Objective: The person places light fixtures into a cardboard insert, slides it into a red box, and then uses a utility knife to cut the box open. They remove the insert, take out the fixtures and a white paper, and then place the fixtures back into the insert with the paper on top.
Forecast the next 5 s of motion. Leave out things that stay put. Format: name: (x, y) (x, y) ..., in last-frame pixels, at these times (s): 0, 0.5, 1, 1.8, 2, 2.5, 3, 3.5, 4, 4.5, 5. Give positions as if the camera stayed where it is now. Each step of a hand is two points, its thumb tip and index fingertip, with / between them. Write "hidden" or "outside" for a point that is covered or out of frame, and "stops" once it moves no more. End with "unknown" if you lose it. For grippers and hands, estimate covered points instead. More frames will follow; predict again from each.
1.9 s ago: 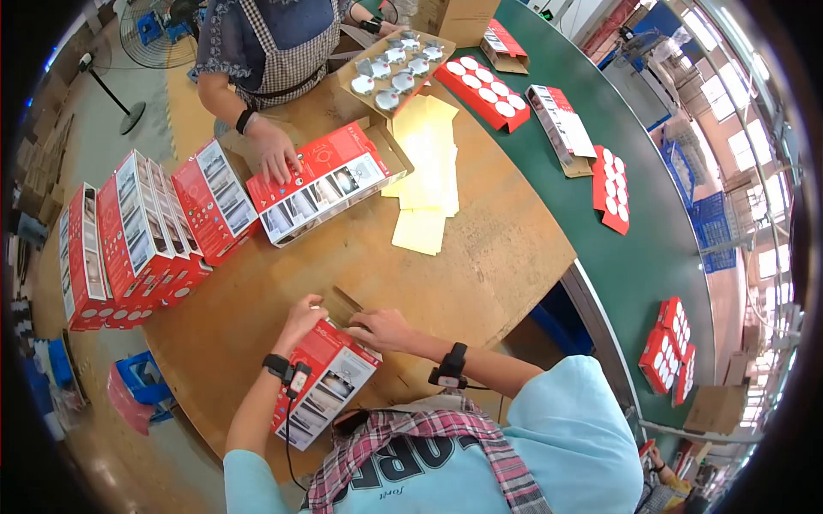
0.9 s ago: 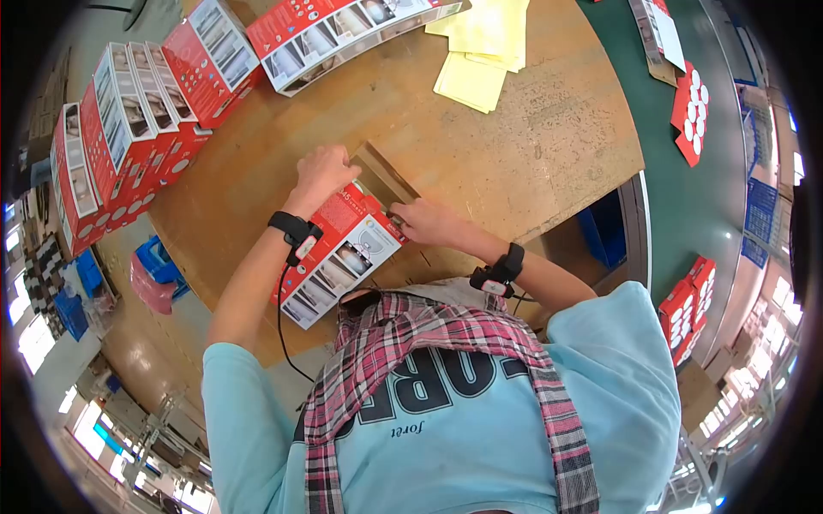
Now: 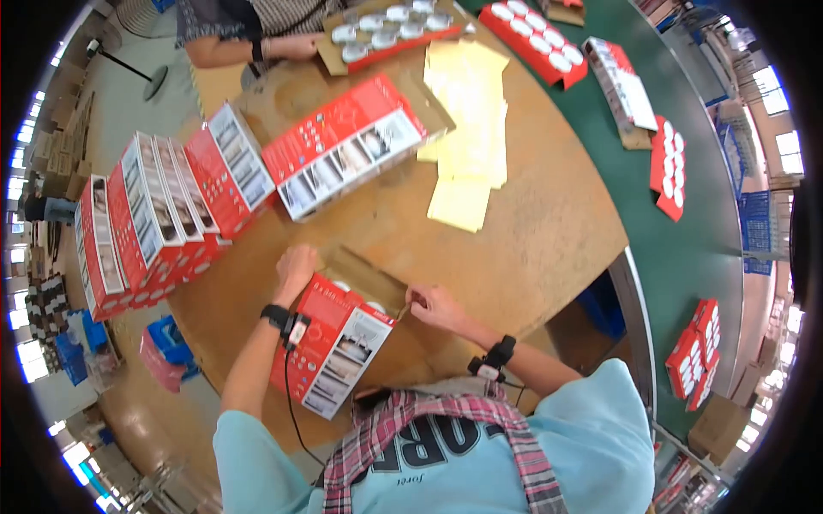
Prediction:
red printed product box: (331, 344) (335, 340) (340, 340) (338, 341) (339, 342) (338, 341) (343, 336) (339, 340) (331, 343) (347, 355) (354, 354)
cardboard insert with light fixtures: (359, 297) (355, 292) (351, 287) (354, 288) (354, 289) (355, 288) (355, 288) (355, 288) (355, 288) (376, 301) (399, 289)
left hand: (313, 249)/(308, 256) (301, 239)/(304, 246) (298, 243)/(303, 250) (302, 243)/(307, 248) (301, 243)/(305, 247) (303, 241)/(307, 247) (304, 238)/(308, 246) (304, 239)/(306, 247) (313, 246)/(312, 251) (332, 260)/(332, 260) (344, 259)/(342, 261)
right hand: (411, 305)/(412, 302) (395, 294)/(394, 285) (384, 301)/(377, 276) (391, 305)/(391, 262) (390, 305)/(392, 259) (389, 308)/(391, 260) (391, 303)/(392, 258) (390, 305)/(391, 259) (391, 303)/(391, 273) (399, 290)/(408, 289) (428, 271)/(433, 270)

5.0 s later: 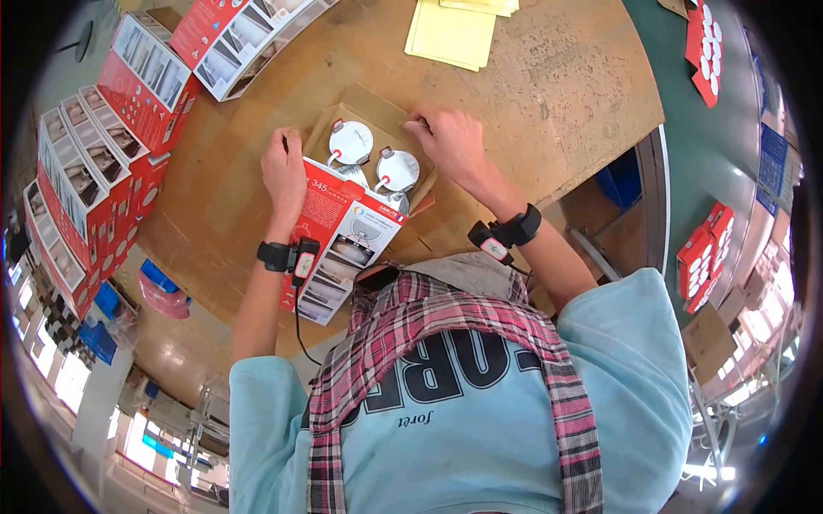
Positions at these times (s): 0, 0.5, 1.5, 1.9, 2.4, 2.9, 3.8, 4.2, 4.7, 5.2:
red printed product box: (334, 240) (338, 240) (332, 237) (325, 240) (319, 234) (319, 234) (322, 231) (323, 217) (307, 219) (303, 216)
cardboard insert with light fixtures: (374, 154) (376, 157) (377, 156) (375, 154) (377, 146) (392, 119) (399, 125) (381, 146) (384, 163) (384, 165)
left hand: (293, 129)/(294, 132) (303, 126)/(301, 131) (304, 123)/(301, 131) (303, 123)/(300, 130) outside outside (316, 317)/(306, 305) (297, 299)/(302, 285) (273, 299)/(278, 285) (269, 295)/(273, 282)
right hand: (411, 126)/(419, 123) (412, 126)/(421, 126) (410, 126)/(419, 123) (410, 125)/(418, 119) (406, 119)/(415, 114) (412, 109)/(427, 109) (410, 126)/(427, 129) (412, 134)/(424, 127) (417, 158)/(429, 150) (418, 159)/(427, 152)

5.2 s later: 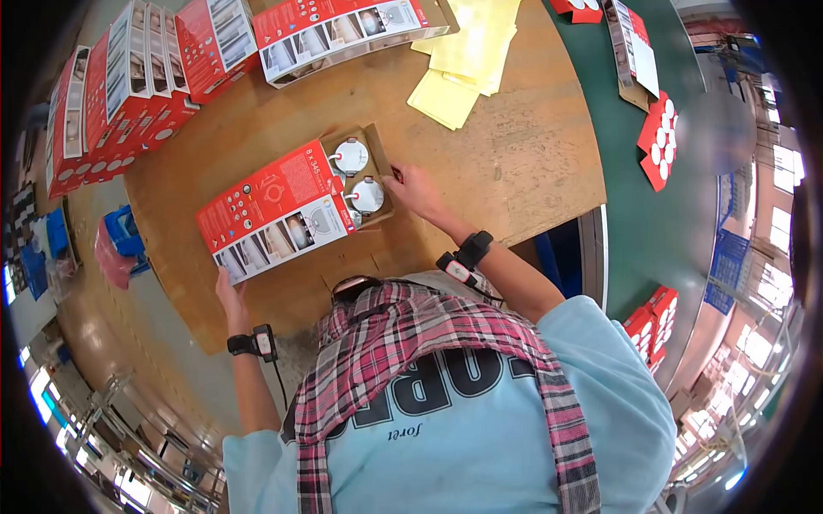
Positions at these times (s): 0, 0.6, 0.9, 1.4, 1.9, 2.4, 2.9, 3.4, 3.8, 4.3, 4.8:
red printed product box: (275, 211) (267, 211) (250, 223) (283, 211) (281, 208) (278, 209) (277, 208) (277, 209) (277, 209) (271, 199) (264, 193)
cardboard insert with light fixtures: (359, 176) (374, 169) (384, 158) (373, 165) (359, 171) (359, 172) (358, 171) (358, 172) (359, 174) (355, 183) (351, 189)
left hand: (219, 266)/(226, 261) (224, 273)/(218, 265) (214, 290)/(200, 277) (237, 273)/(233, 264) (237, 270)/(236, 263) (234, 270)/(234, 262) (234, 269)/(233, 262) (236, 271)/(235, 262) (236, 269)/(232, 260) (214, 243)/(213, 236) (211, 226)/(216, 238)
right hand: (385, 178)/(393, 177) (390, 176)/(397, 174) (389, 173)/(390, 169) (390, 170)/(401, 169) (389, 168)/(397, 173) (389, 168)/(400, 175) (388, 168)/(400, 174) (387, 170)/(397, 174) (388, 171)/(397, 174) (379, 195)/(390, 193) (375, 204)/(384, 199)

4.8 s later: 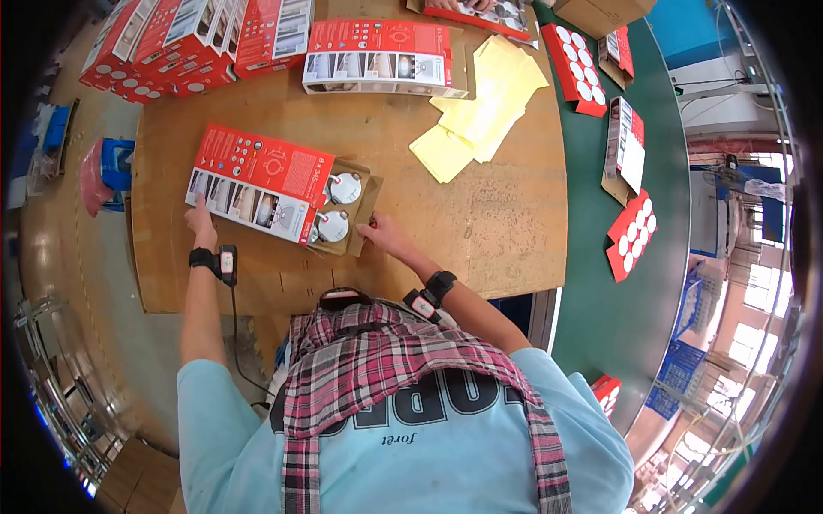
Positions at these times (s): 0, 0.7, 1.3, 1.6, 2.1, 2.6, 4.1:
cardboard insert with light fixtures: (339, 207) (338, 208) (339, 206) (348, 188) (356, 172) (333, 223) (342, 212)
left hand: (199, 192)/(198, 206) (206, 199)/(212, 203) (207, 202)/(212, 207) (216, 205)/(190, 210) (221, 210)/(209, 202) (209, 198)/(199, 215) (336, 177)/(330, 145)
right hand: (357, 227)/(365, 226) (356, 228)/(356, 226) (355, 222)/(355, 218) (369, 202)/(368, 201) (381, 179)/(386, 179) (365, 221)/(366, 222) (366, 220)/(372, 225)

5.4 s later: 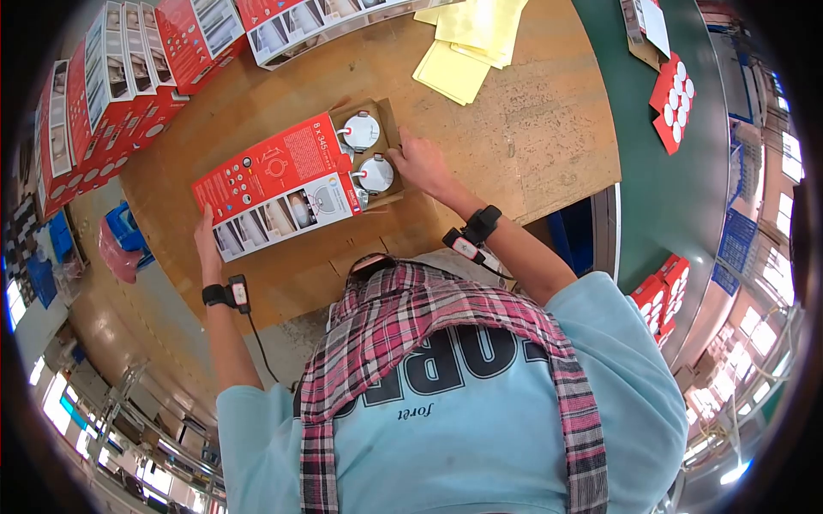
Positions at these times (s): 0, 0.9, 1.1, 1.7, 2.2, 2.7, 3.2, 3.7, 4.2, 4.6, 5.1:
left hand: (205, 206)/(215, 207) (201, 206)/(209, 204) (200, 208)/(210, 206) (201, 212)/(209, 209) (203, 212)/(210, 210) (202, 209)/(210, 207) (201, 218)/(209, 215) (196, 217)/(207, 215) (196, 222)/(209, 220) (198, 222)/(210, 219) (324, 164)/(324, 148)
right hand: (389, 152)/(402, 140) (395, 138)/(402, 126) (398, 143)/(406, 134) (391, 145)/(400, 137) (396, 140)/(403, 127) (406, 141)/(412, 130) (398, 145)/(405, 136) (389, 139)/(395, 129) stops

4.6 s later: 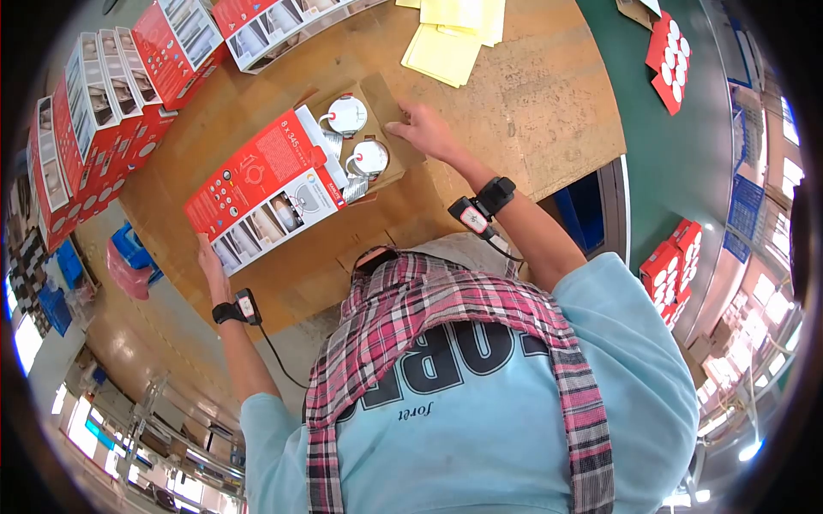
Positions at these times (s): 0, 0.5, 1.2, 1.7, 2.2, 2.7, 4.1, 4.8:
left hand: (200, 233)/(212, 228) (316, 162)/(314, 145) (366, 161)/(363, 153) (366, 160)/(367, 150) (355, 174)/(356, 163) stops
right hand: (387, 126)/(392, 118) (385, 130)/(392, 122) (383, 132)/(399, 132) (396, 129)/(403, 122) (388, 154)/(384, 142) (384, 167)/(384, 154) (381, 164)/(384, 155) (384, 157)/(385, 149)

